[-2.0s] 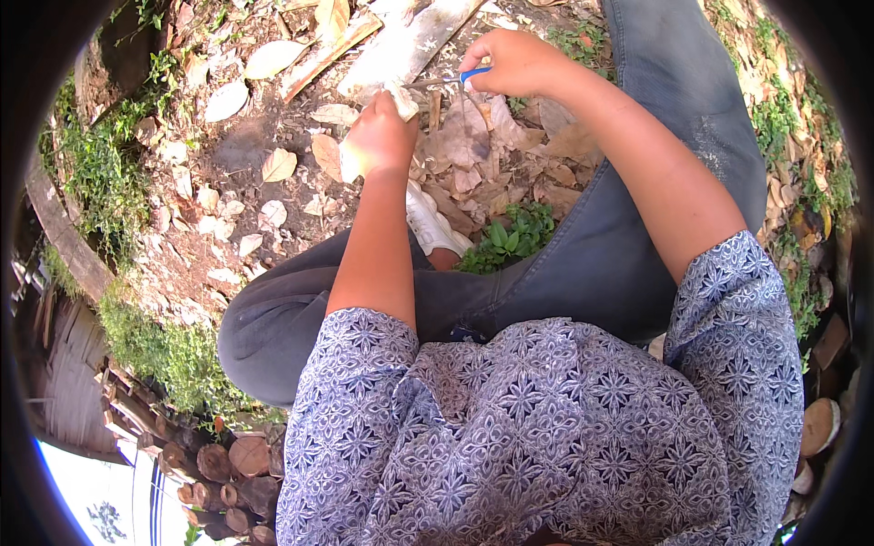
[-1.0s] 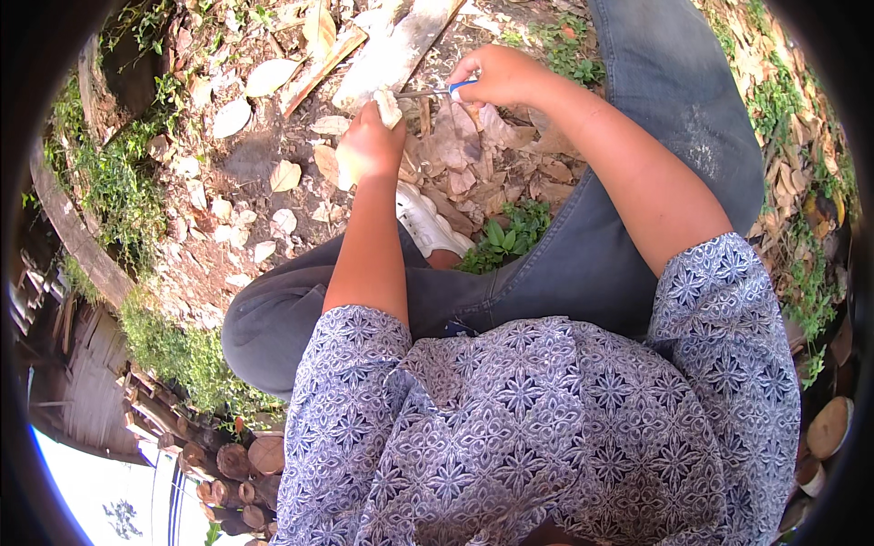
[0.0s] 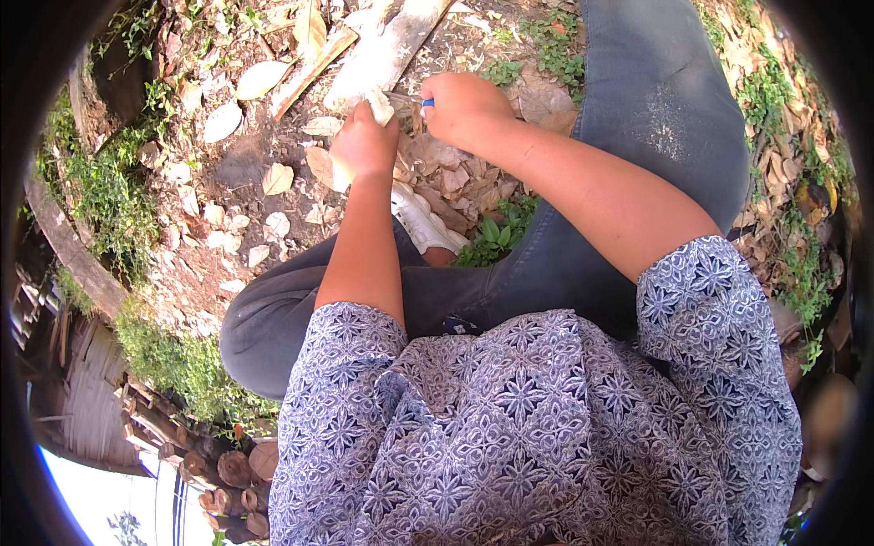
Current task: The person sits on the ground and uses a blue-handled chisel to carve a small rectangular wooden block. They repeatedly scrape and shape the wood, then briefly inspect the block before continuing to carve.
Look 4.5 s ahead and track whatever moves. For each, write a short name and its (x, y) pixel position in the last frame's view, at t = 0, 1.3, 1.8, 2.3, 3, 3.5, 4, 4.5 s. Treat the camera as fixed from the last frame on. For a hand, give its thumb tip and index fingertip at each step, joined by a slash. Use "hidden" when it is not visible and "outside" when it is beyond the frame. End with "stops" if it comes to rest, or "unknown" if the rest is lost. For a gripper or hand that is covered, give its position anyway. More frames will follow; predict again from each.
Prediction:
blue-handled chisel: (425, 102) (422, 107) (438, 84) (427, 91) (443, 87) (442, 87) (432, 99) (441, 78)
right hand: (441, 114)/(436, 107) (435, 117)/(436, 106) (447, 89)/(443, 74) (437, 99)/(435, 86) (454, 92)/(446, 79) (452, 91)/(444, 79) (446, 107)/(438, 97) (450, 83)/(445, 76)

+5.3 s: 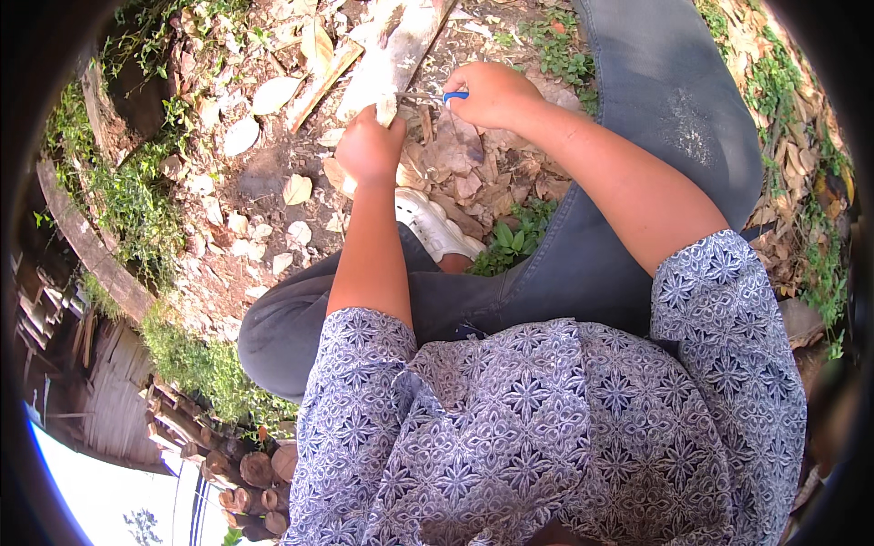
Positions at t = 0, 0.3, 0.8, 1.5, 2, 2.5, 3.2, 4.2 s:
blue-handled chisel: (445, 97) (442, 84) (442, 79) (442, 96) (445, 85) (430, 108) (451, 87) (438, 108)
right hand: (460, 103)/(452, 96) (452, 93)/(449, 82) (452, 84)/(447, 75) (452, 101)/(451, 90) (453, 92)/(448, 84) (444, 119)/(445, 111) (460, 93)/(455, 85) (450, 115)/(446, 105)

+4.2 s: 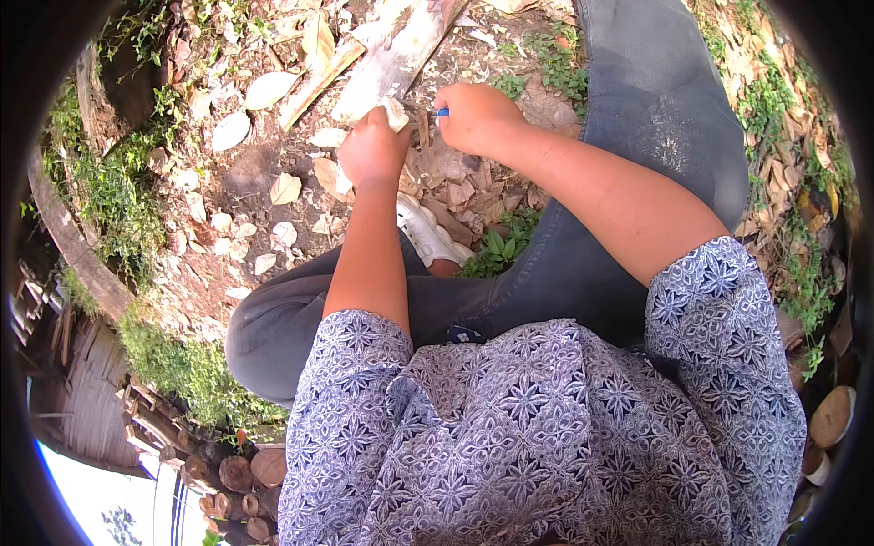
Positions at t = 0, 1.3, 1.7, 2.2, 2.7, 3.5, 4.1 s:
blue-handled chisel: (438, 112) (447, 90) (450, 88) (444, 89) (442, 99) (440, 89) (457, 93)
right hand: (451, 120)/(445, 110) (458, 99)/(450, 87) (456, 97)/(451, 86) (453, 97)/(446, 83) (448, 108)/(443, 96) (459, 92)/(451, 81) (469, 103)/(473, 90)

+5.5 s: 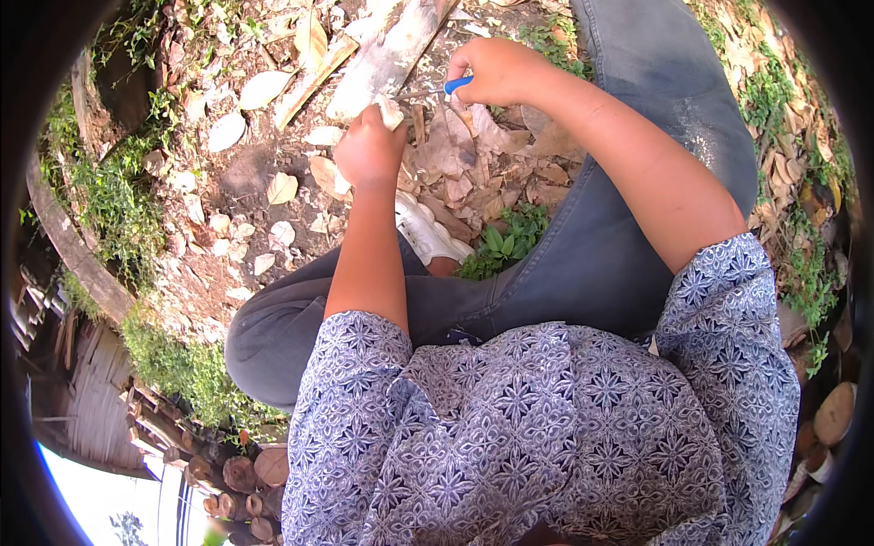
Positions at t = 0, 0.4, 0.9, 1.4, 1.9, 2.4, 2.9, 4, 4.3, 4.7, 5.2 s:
blue-handled chisel: (447, 87) (448, 90) (443, 104) (450, 91) (448, 90) (436, 116) (453, 93) (444, 96) (451, 104) (470, 71) (461, 79)
small pale wooden block: (386, 117) (387, 117) (385, 115) (384, 115) (385, 117) (381, 114) (383, 115) (388, 115) (386, 112) (396, 98) (386, 97)
left hand: (403, 125)/(376, 116) (404, 126)/(376, 116) (399, 123)/(373, 117) (398, 123)/(372, 112) (399, 126)/(373, 116) (394, 124)/(371, 116) (394, 125)/(369, 114) (403, 123)/(377, 114) (398, 121)/(374, 111) (405, 110)/(382, 102) (399, 106)/(377, 97)
right hand: (462, 97)/(460, 85) (461, 99)/(463, 88) (456, 112)/(457, 103) (461, 101)/(461, 90) (458, 102)/(462, 94) (451, 124)/(450, 118) (465, 105)/(466, 94) (457, 104)/(460, 96) (463, 112)/(465, 102) (483, 82)/(480, 68) (474, 87)/(477, 80)

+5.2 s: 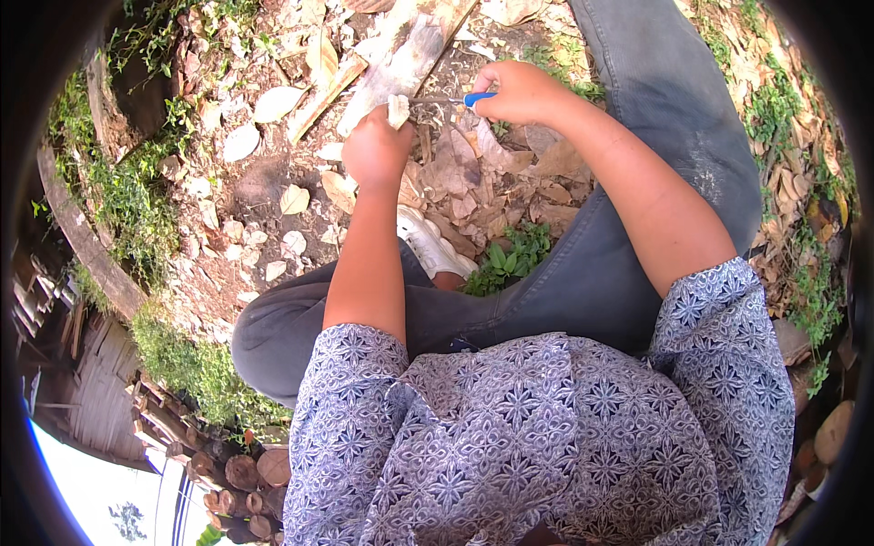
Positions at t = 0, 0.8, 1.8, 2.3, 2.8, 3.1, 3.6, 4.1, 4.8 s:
blue-handled chisel: (467, 100) (457, 84) (440, 101) (457, 86) (448, 80) (445, 101) (459, 80) (447, 83) (465, 87)
right hand: (479, 108)/(483, 100) (471, 90)/(474, 85) (455, 106)/(460, 100) (471, 96)/(472, 86) (463, 87)/(461, 77) (455, 111)/(456, 100) (476, 92)/(467, 73) (461, 89)/(452, 74) (475, 93)/(471, 81)

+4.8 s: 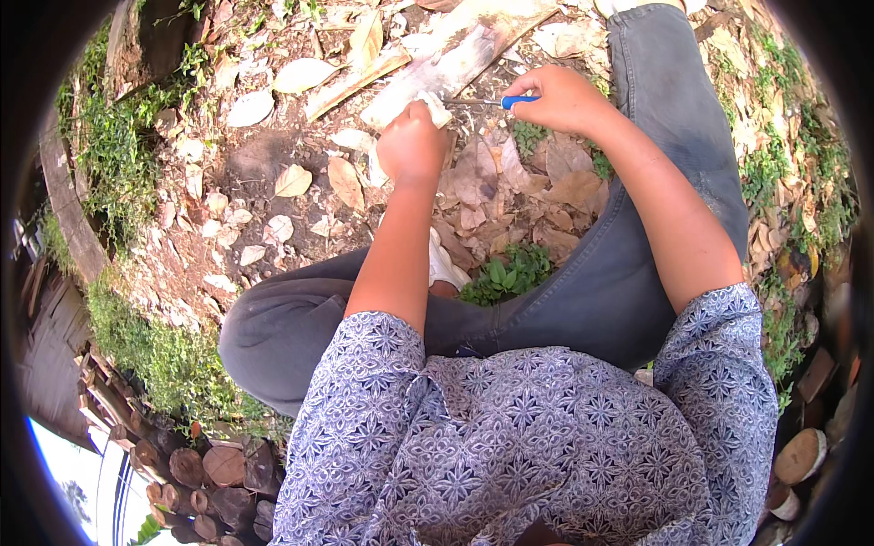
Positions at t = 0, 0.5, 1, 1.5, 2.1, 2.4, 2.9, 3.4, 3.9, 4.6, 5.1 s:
blue-handled chisel: (504, 102) (500, 88) (502, 79) (493, 77) (464, 85) (499, 88) (488, 80) (472, 77) (499, 90) (496, 78) (479, 79)
right hand: (514, 111)/(510, 98) (510, 94)/(507, 82) (513, 82)/(508, 73) (502, 82)/(503, 72) (480, 89)/(481, 79) (506, 96)/(510, 88) (497, 86)/(499, 74) (486, 87)/(487, 76) (507, 98)/(510, 92) (503, 78)/(513, 75) (489, 82)/(494, 73)

